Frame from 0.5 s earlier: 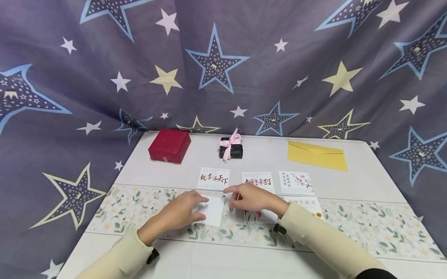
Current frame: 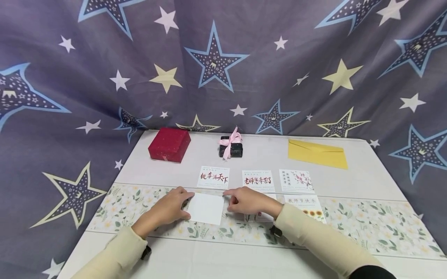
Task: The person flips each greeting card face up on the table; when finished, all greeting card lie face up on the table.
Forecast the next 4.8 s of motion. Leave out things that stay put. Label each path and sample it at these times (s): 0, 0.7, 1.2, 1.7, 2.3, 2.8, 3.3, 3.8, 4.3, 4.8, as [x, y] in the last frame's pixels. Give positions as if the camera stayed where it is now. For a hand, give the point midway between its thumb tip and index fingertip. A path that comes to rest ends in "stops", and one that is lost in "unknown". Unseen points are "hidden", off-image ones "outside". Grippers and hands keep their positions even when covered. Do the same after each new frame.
white greeting card with red calligraphy 师恩难忘: [206, 208] [206, 209] [207, 208] [207, 194] [204, 189] [205, 193] [208, 199] [208, 202] stops
left hand: [188, 204] [189, 203] [188, 205] [186, 196] [185, 187] [185, 187] [190, 197] [192, 199] [193, 202] [193, 204]
right hand: [220, 200] [219, 201] [213, 199] [214, 189] [213, 189] [212, 194] [214, 196] [214, 201] [214, 207] [213, 205]

